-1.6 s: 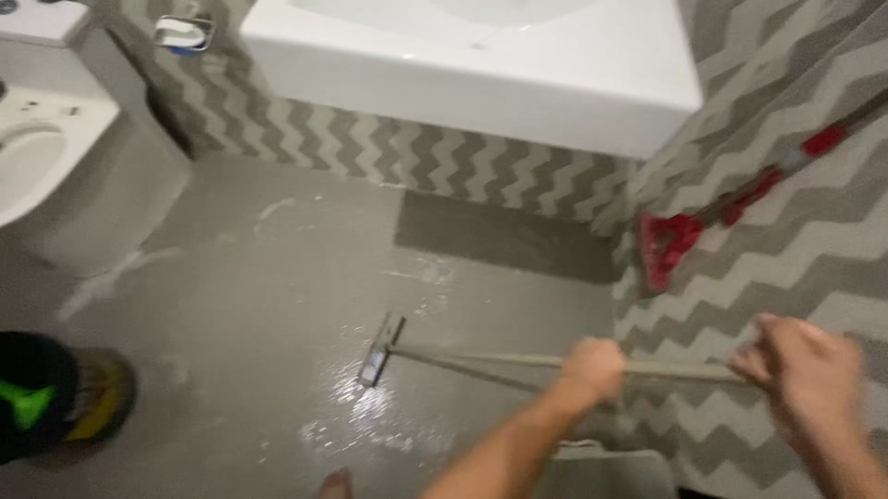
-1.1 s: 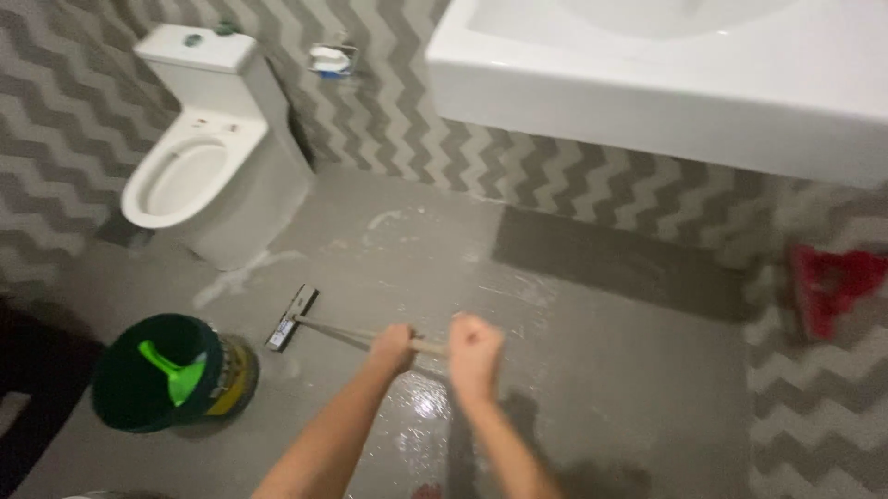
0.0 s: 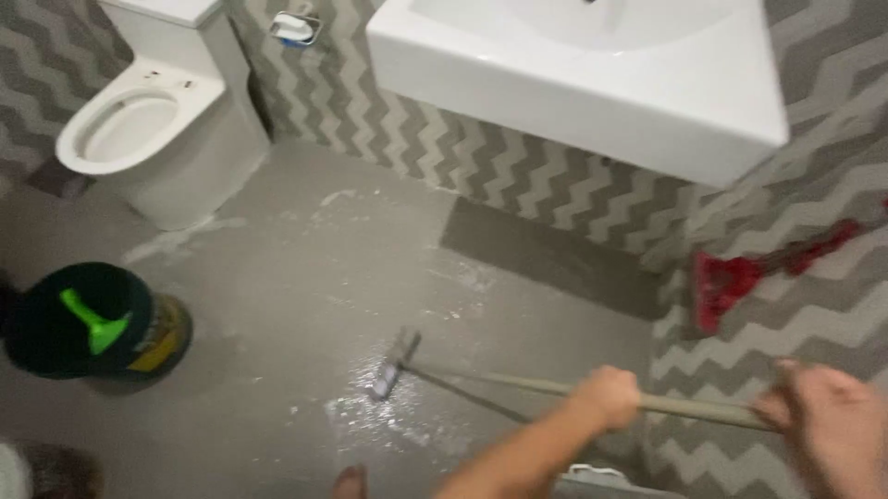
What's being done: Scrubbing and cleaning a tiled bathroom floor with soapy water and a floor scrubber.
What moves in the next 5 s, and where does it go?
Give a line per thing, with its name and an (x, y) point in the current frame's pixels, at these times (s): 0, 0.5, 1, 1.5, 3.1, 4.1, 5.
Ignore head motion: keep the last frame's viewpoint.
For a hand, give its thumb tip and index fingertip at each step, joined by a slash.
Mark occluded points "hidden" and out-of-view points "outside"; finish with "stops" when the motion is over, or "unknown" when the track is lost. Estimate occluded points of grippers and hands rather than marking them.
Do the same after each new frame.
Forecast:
long-handled floor scrubber: (548, 387) (248, 290) (487, 341) (707, 404) (733, 315) (513, 263) (290, 153)
left hand: (625, 405)/(620, 402) (305, 327)/(300, 320) (544, 370)/(538, 368) (797, 445)/(782, 436) (812, 357)/(783, 350) (570, 293)/(561, 293) (347, 186)/(355, 180)
right hand: (789, 373)/(785, 408) (335, 309)/(331, 323) (660, 348)/(655, 361) outside outside (641, 298)/(637, 306) (385, 125)/(370, 140)

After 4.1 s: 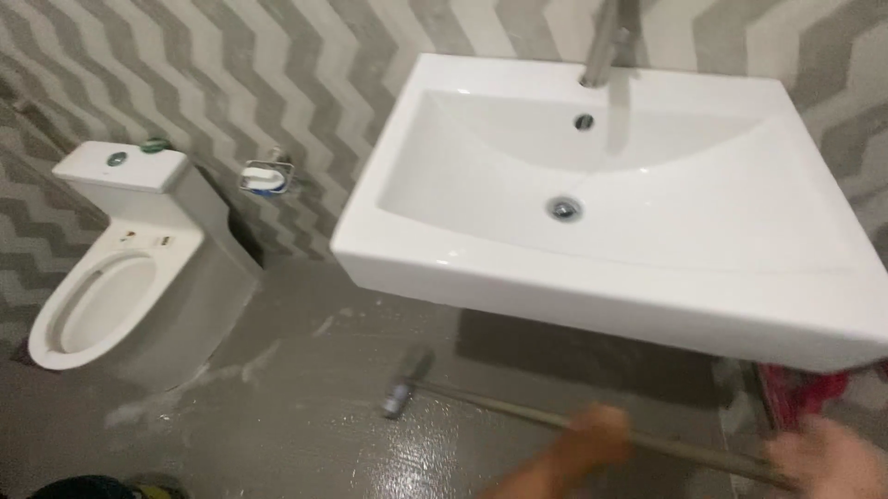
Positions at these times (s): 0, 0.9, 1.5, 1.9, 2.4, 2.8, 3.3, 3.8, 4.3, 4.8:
long-handled floor scrubber: (548, 419) (268, 355) (247, 336) (217, 344) (202, 347) (84, 386) outside outside outside (242, 357)
left hand: (628, 462)/(616, 457) (339, 367)/(348, 352) (335, 351)/(339, 346) (307, 359)/(312, 355) (285, 353)/(288, 360) (134, 428)/(140, 412) outside outside outside (158, 410)/(177, 415)
right hand: (721, 463)/(718, 473) (373, 317)/(357, 342) (346, 281)/(323, 317) (315, 302)/(292, 331) (279, 334)/(261, 365) outside/(28, 473) outside outside outside (235, 392)/(240, 394)

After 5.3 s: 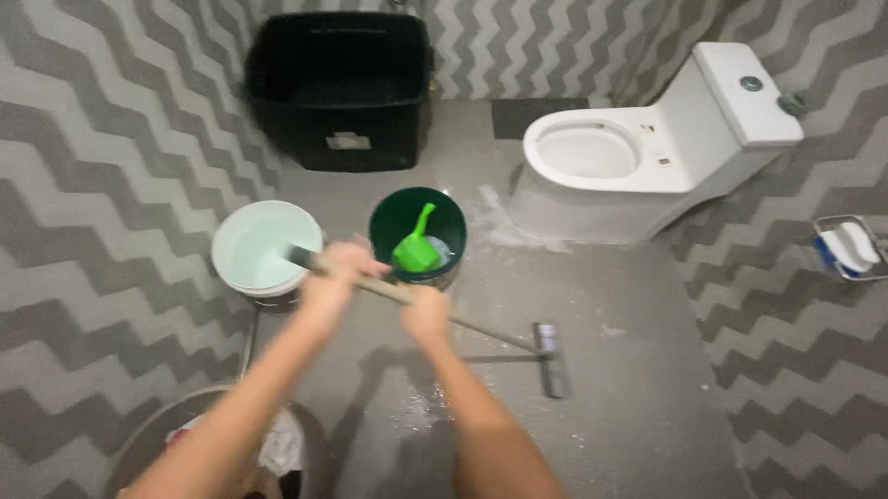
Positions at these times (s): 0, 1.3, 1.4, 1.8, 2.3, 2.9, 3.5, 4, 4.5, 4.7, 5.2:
long-handled floor scrubber: (447, 317) (494, 319) (429, 309) (355, 298) (601, 320) (415, 305) (505, 337) (623, 376) (384, 316) (455, 319) (685, 342)
left hand: (357, 257)/(365, 270) (389, 265)/(400, 278) (310, 245)/(327, 261) (198, 220)/(211, 254) (507, 281)/(519, 302) (288, 235)/(306, 260) (399, 271)/(413, 288) (520, 335)/(527, 347) (247, 223)/(247, 255) (343, 230)/(347, 261) (613, 315)/(617, 340)
right hand: (410, 301)/(407, 295) (451, 316)/(443, 298) (386, 303)/(377, 286) (305, 290)/(300, 284) (550, 317)/(545, 317) (371, 303)/(363, 287) (461, 327)/(456, 308) (566, 360)/(561, 363) (337, 293)/(340, 299) (410, 305)/(405, 286) (624, 327)/(626, 347)

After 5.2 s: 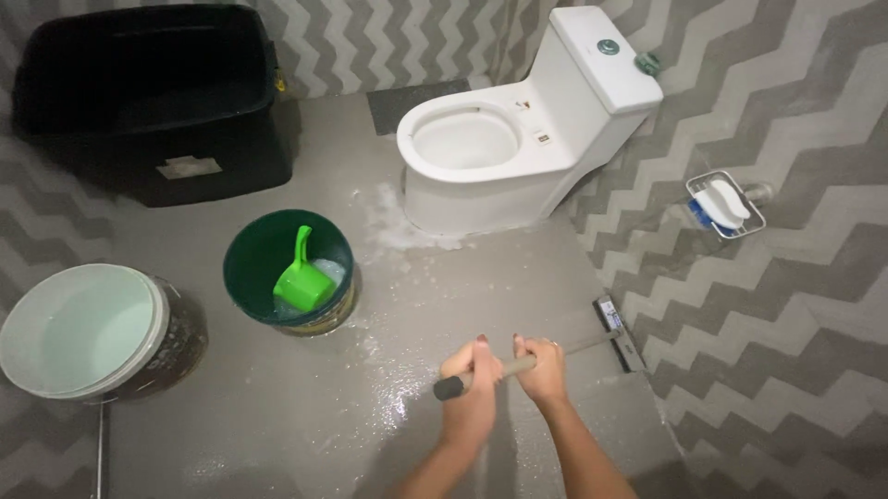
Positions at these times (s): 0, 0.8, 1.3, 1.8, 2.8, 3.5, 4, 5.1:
long-handled floor scrubber: (566, 349) (210, 353) (467, 293) (326, 264) (476, 209) (267, 209) (415, 192) (262, 183)
left hand: (479, 346)/(488, 375) outside (367, 298)/(380, 316) (141, 197)/(172, 211) (380, 174)/(393, 187) (48, 107)/(62, 145) (289, 120)/(307, 140) (37, 62)/(46, 96)
right hand: (513, 336)/(518, 357) (165, 355)/(160, 336) (429, 299)/(434, 319) (275, 264)/(270, 255) (439, 224)/(436, 231) (217, 209)/(224, 227) (381, 208)/(374, 203) (207, 178)/(213, 196)

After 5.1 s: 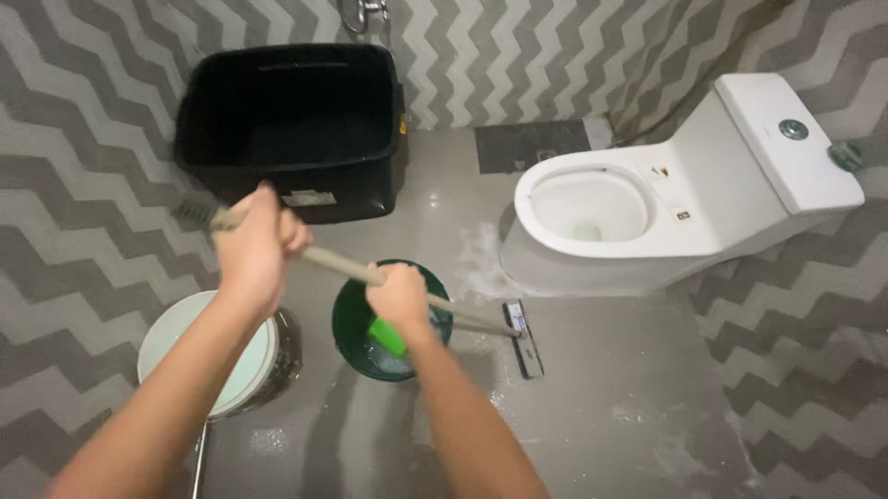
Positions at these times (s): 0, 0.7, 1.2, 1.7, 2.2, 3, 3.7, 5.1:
long-handled floor scrubber: (423, 297) (596, 338) (390, 332) (470, 331) (507, 343) (493, 343) (347, 357) (343, 333)
left hand: (262, 193)/(266, 226) (482, 322)/(491, 339) (204, 283)/(215, 301) (319, 300)/(330, 317) (369, 328)/(381, 332) (348, 328)/(358, 339) (130, 325)/(141, 343) (74, 201)/(119, 253)
right hand: (365, 274)/(365, 289) (539, 334)/(537, 340) (340, 324)/(344, 329) (422, 329)/(414, 319) (464, 348)/(454, 337) (452, 348)/(443, 343) (288, 355)/(292, 357) (268, 294)/(274, 298)

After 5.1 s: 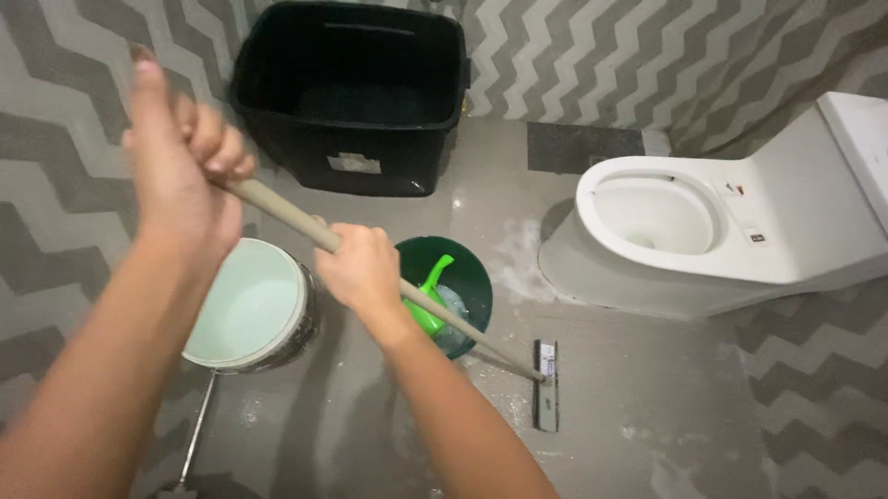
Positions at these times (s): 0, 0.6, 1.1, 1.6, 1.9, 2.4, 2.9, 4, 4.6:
long-handled floor scrubber: (402, 287) (648, 377) (410, 338) (543, 326) (611, 359) (361, 305) (521, 348) outside outside
left hand: (152, 74)/(187, 148) (524, 305)/(541, 330) (208, 236)/(226, 269) (410, 244)/(424, 266) (481, 315)/(497, 329) (118, 182)/(131, 222) (381, 233)/(382, 271) (111, 359)/(102, 438) (434, 496)/outside
right hand: (325, 232)/(328, 240) (578, 354)/(568, 356) (339, 319)/(340, 319) (484, 302)/(478, 309) (553, 359)/(542, 359) (291, 289)/(295, 286) (452, 304)/(461, 322) (299, 471)/(299, 462) outside

